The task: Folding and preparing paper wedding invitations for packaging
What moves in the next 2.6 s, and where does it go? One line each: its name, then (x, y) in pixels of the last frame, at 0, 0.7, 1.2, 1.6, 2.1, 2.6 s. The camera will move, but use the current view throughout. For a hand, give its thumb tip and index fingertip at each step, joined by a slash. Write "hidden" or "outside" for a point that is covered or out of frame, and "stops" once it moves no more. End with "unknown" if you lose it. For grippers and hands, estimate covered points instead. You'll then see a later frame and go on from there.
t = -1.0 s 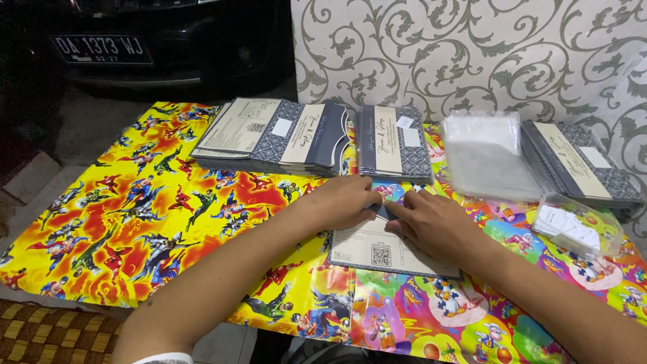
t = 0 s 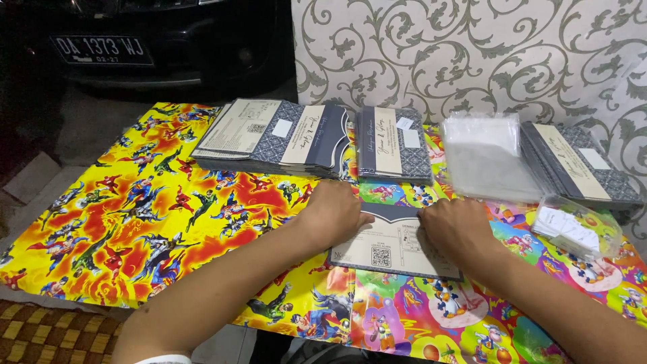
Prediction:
left hand: (370, 221)/(340, 213) (400, 234)/(393, 206) (399, 236)/(374, 211) (392, 232)/(357, 218) (391, 231)/(358, 213) (392, 229)/(379, 205)
right hand: (439, 226)/(441, 226) (398, 233)/(400, 225) (415, 234)/(422, 229) (420, 234)/(429, 232) (438, 225)/(452, 230) (399, 226)/(403, 219)

